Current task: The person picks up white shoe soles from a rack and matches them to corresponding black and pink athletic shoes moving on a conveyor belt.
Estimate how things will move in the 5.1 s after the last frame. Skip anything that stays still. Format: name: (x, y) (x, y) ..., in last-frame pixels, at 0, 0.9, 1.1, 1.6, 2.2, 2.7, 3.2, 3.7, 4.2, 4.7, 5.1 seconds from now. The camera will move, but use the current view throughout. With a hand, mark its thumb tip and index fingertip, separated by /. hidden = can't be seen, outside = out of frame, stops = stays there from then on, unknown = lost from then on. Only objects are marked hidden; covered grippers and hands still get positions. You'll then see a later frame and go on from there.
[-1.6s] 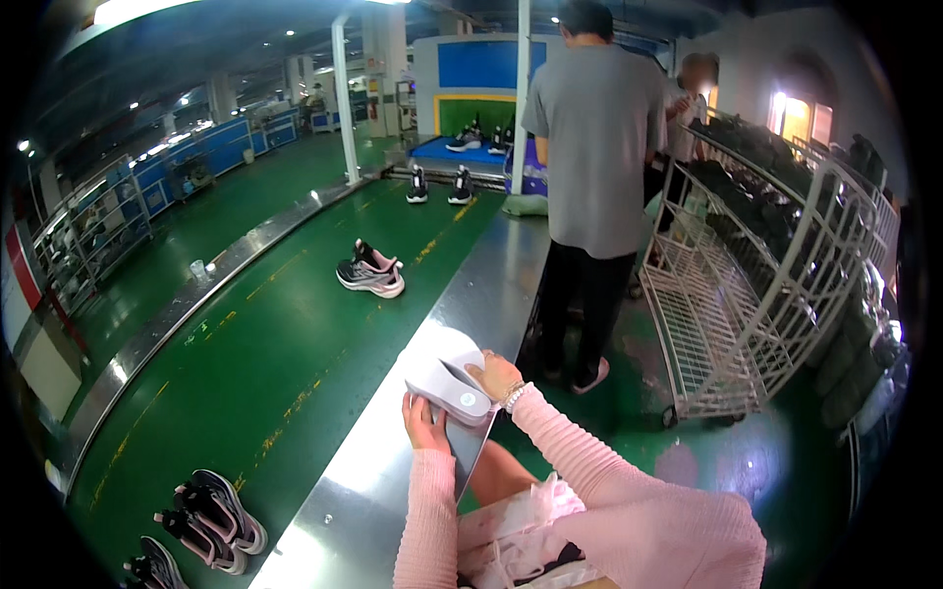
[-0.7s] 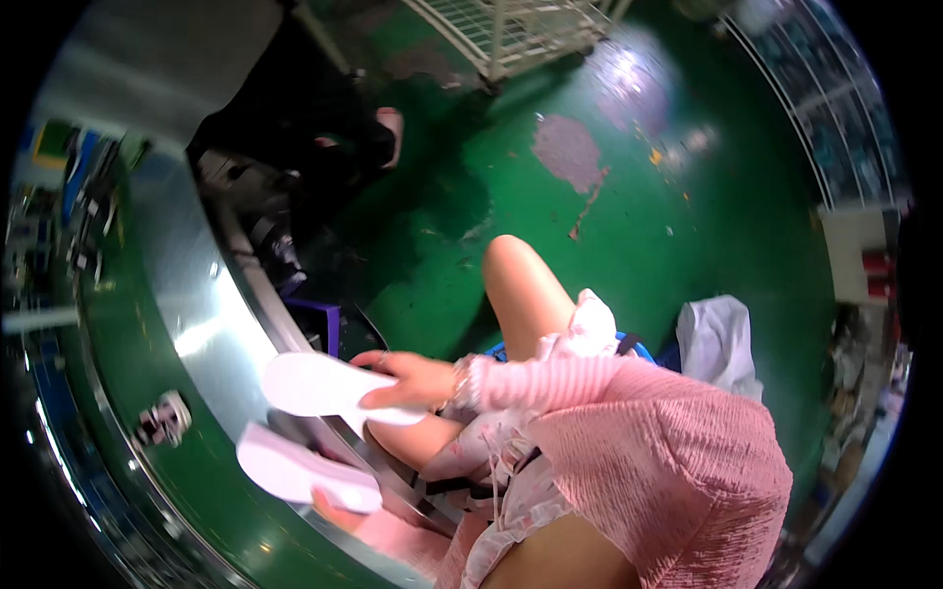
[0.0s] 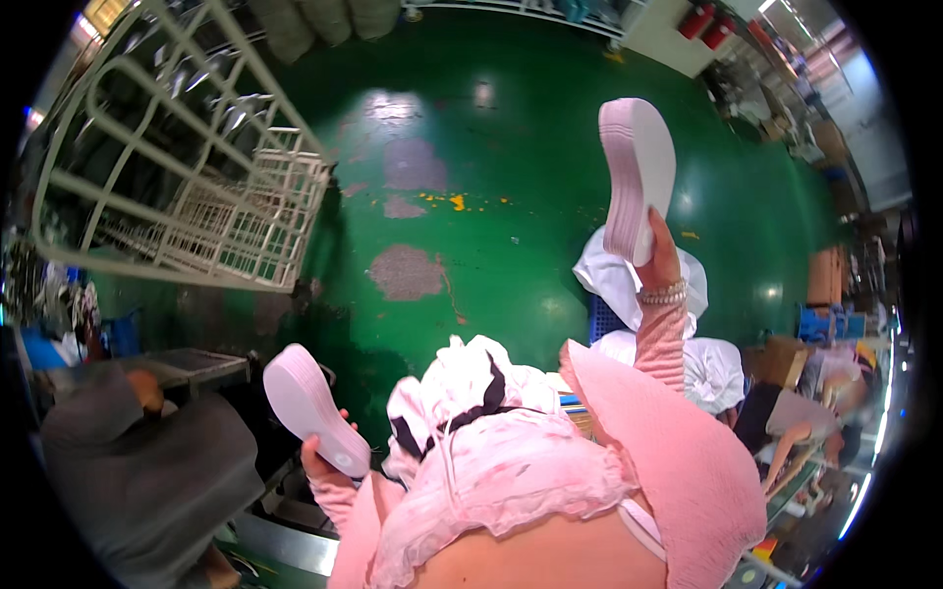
stack of white insoles: (314, 409) (440, 30) (425, 11) outside outside outside outside outside hidden hidden hidden
stack of white insoles: (637, 177) (679, 136) (616, 32) outside outside outside outside outside hidden hidden hidden
stack of white insoles: hidden hidden hidden outside outside outside outside outside outside outside (675, 65)
stack of white insoles: hidden hidden hidden outside outside outside outside outside outside (656, 2) (632, 47)
left hand: (313, 438)/(328, 413) (435, 32)/(444, 41) (416, 11)/(424, 18) outside outside outside outside outside outside outside (655, 59)/(661, 78)
right hand: (649, 212)/(626, 202) (684, 139)/(680, 141) (621, 40)/(617, 43) outside outside outside outside outside outside (647, 19)/(645, 26) (605, 46)/(603, 65)

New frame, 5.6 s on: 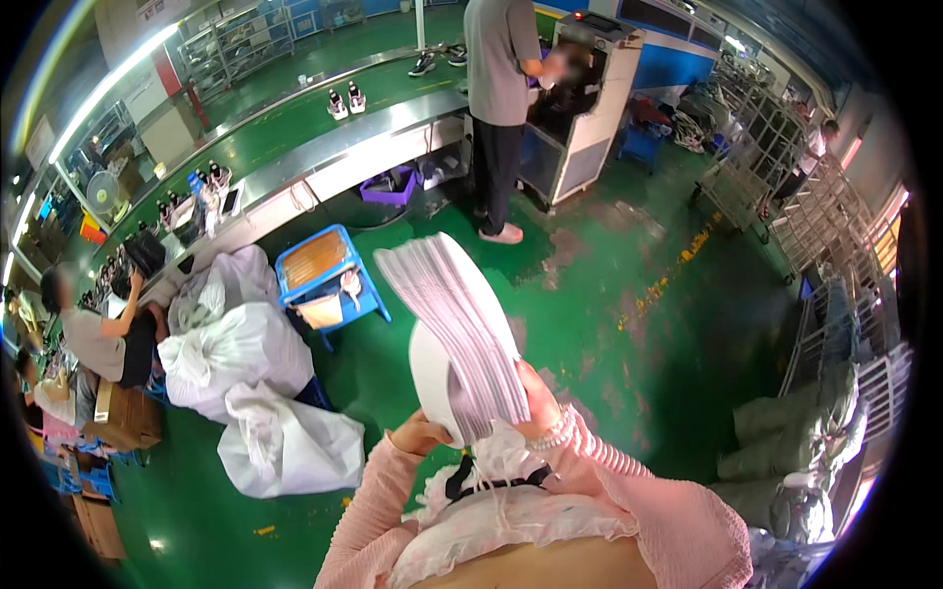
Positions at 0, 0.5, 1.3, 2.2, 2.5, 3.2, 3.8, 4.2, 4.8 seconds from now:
stack of white insoles: (436, 380) (379, 250) (343, 145) (345, 103) stops
stack of white insoles: (460, 327) (374, 223) (402, 143) (386, 147) stops
black and pink athletic shoe: (337, 105) (337, 105) (337, 105) (337, 105) (341, 112) (330, 130) (325, 133) (325, 128) (330, 134)
single white insole: hidden hidden hidden hidden hidden (353, 134) (331, 131) hidden hidden
left hand: (446, 441)/(463, 409) (413, 303)/(416, 284) (355, 193)/(353, 188) (348, 136)/(348, 126) (348, 138)/(346, 138) (329, 136)/(324, 141) (325, 137)/(322, 148) (324, 135)/(321, 147) (331, 144)/(329, 146)
right hand: (512, 362)/(476, 363) (415, 244)/(407, 228) (409, 138)/(408, 143) (353, 171)/(364, 158) (355, 177)/(362, 158) (355, 137)/(357, 135) (335, 133)/(336, 134) (326, 146)/(328, 149) (332, 145)/(337, 148)

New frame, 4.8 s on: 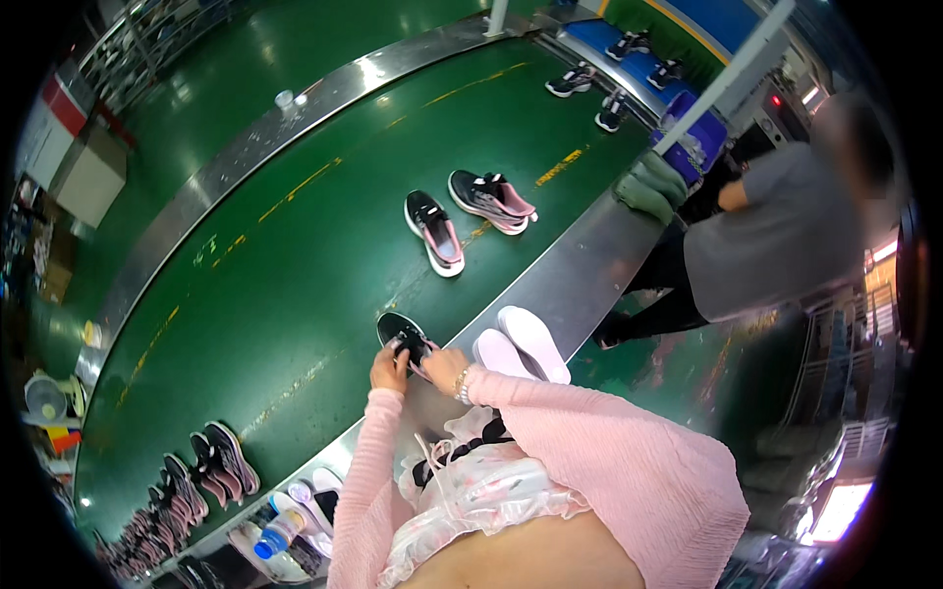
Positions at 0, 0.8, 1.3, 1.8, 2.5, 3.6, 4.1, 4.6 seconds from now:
stack of white insoles: (502, 356) (502, 356) (502, 356) (502, 356) (505, 348) hidden (754, 439) (788, 511)
stack of white insoles: (533, 343) (533, 343) (533, 343) (533, 343) (539, 341) hidden (752, 453) (761, 549)
black and pink athletic shoe: (405, 342) (392, 283) (400, 258) (400, 258) (400, 258) hidden hidden hidden
black and pink athletic shoe: (492, 202) (492, 202) (492, 202) (471, 206) (499, 200) (499, 200) hidden hidden
single white insole: hidden (518, 335) (607, 334) (619, 368) (500, 347) hidden hidden hidden
left hand: (406, 351)/(394, 340) (354, 289)/(352, 277) (430, 214)/(412, 195) (439, 178)/(436, 188) (481, 374)/(485, 379) (624, 315)/(617, 309) (725, 421)/(718, 432) (761, 509)/(747, 520)
right hand: (421, 369)/(431, 369) (540, 359)/(534, 358) (607, 357)/(613, 357) (625, 376)/(624, 380) (518, 366)/(513, 349) (649, 317)/(649, 306) (752, 469)/(746, 451) (754, 563)/(760, 543)

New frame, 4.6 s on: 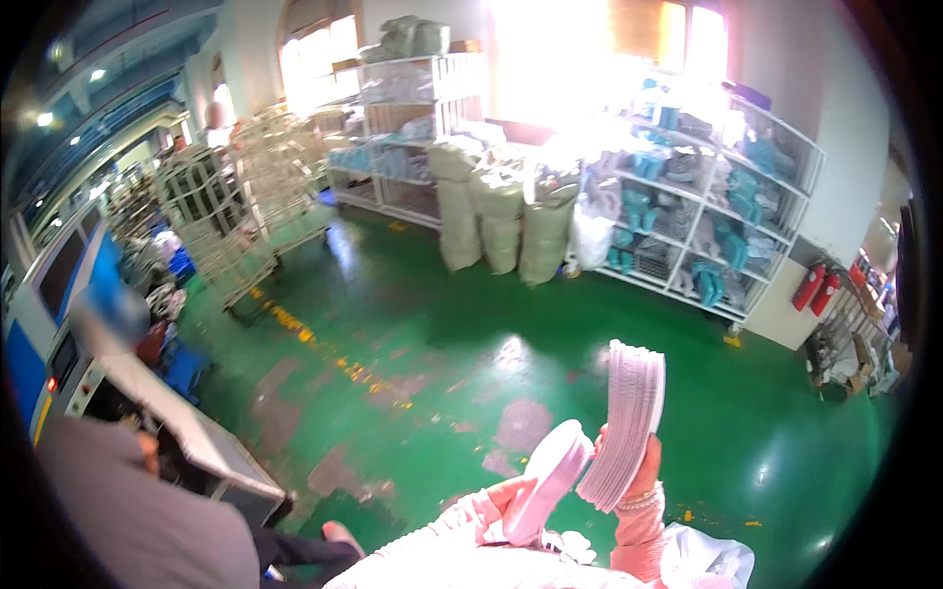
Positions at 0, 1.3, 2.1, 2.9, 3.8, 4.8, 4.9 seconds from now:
stack of white insoles: (547, 480) (674, 214) (694, 148) (703, 139) hidden hidden hidden
stack of white insoles: (625, 424) (765, 233) (703, 154) (713, 139) hidden hidden hidden
double stack of white insoles: hidden (586, 152) (586, 152) (586, 152) (567, 170) stops
left hand: (536, 488)/(557, 494) (670, 215)/(668, 216) (694, 144)/(692, 148) (587, 214)/(582, 217) (549, 182)/(549, 185) (558, 191)/(562, 198) (559, 179)/(567, 183)
right hand: (654, 433)/(610, 430) (770, 235)/(764, 240) (709, 148)/(707, 156) (657, 157)/(650, 159) (582, 179)/(576, 182) (591, 173)/(580, 177) (591, 170)/(579, 174)

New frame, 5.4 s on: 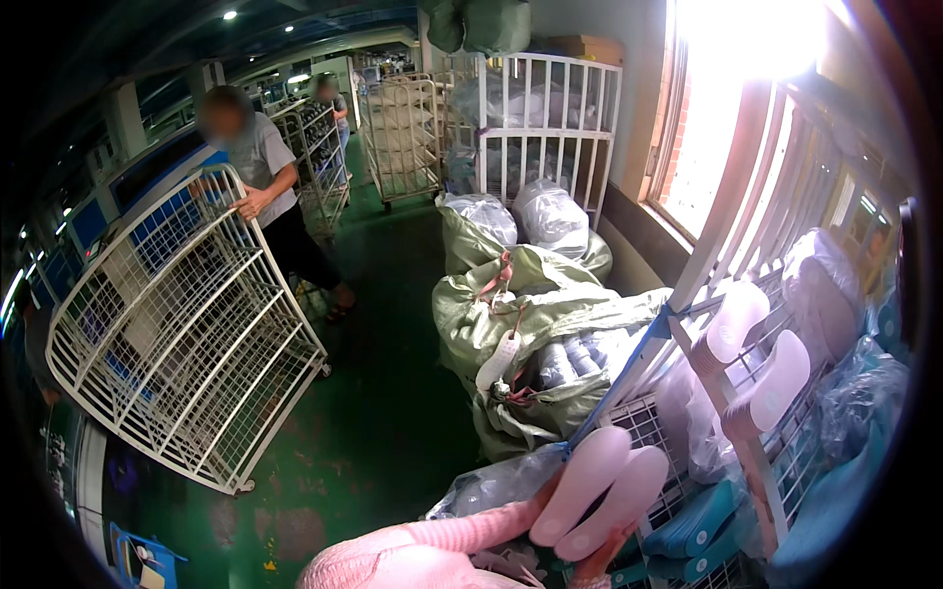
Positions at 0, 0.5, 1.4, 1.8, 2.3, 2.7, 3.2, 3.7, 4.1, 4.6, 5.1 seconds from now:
double stack of white insoles: (600, 493) (277, 545) hidden hidden hidden hidden (56, 446) (75, 469) (77, 468) (75, 459) (78, 458)
left hand: (562, 458)/(584, 465) (282, 530)/(304, 526) unknown
right hand: (624, 525)/(641, 503) (326, 572)/(335, 526) unknown

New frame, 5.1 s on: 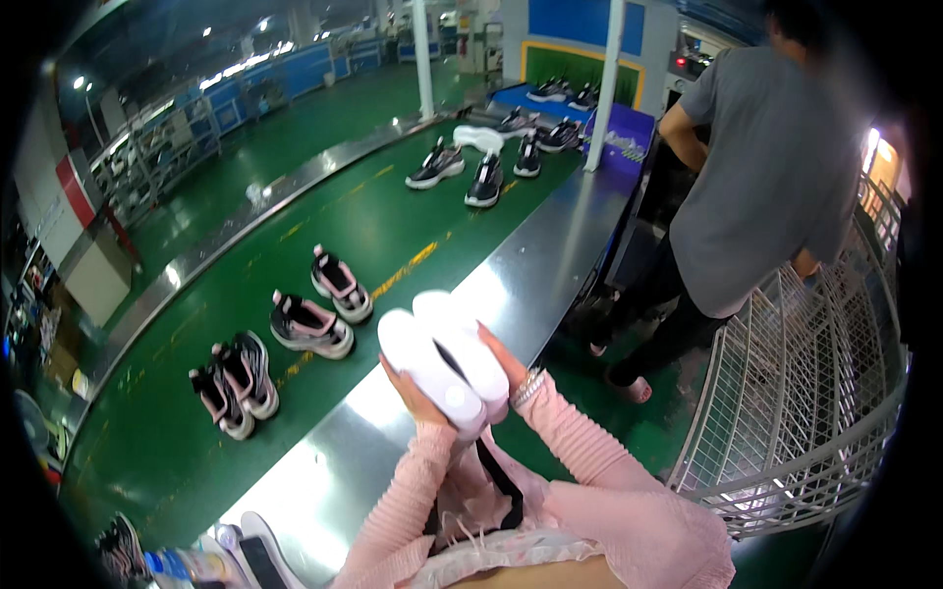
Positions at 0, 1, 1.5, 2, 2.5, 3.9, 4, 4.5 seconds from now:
double stack of white insoles: (443, 361) (491, 329) stops
black and pink athletic shoe: (220, 402) (222, 395) (289, 384) (280, 386) (283, 390) (294, 393) stops
black and pink athletic shoe: (311, 325) (311, 325) (311, 325) (311, 325) (311, 325) (332, 326) (333, 321) (399, 281)
black and pink athletic shoe: (340, 284) (340, 284) (340, 284) (340, 284) (340, 284) (340, 279) (347, 277) (419, 252)
single white insole: hidden (435, 351) (361, 356) hidden hidden hidden hidden hidden
left hand: (398, 370)/(387, 349) (247, 417)/(240, 388) (311, 375)/(295, 373) (271, 364)/(271, 365) (274, 384)/(270, 371) (287, 369)/(291, 375) (290, 369)/(289, 373) (295, 387)/(287, 375)
right hand: (477, 330)/(455, 324) (441, 384)/(441, 337) (392, 368)/(392, 363) (275, 390)/(276, 380) (279, 397)/(286, 392) (340, 342)/(341, 326) (352, 328)/(352, 317) (343, 327)/(338, 322)

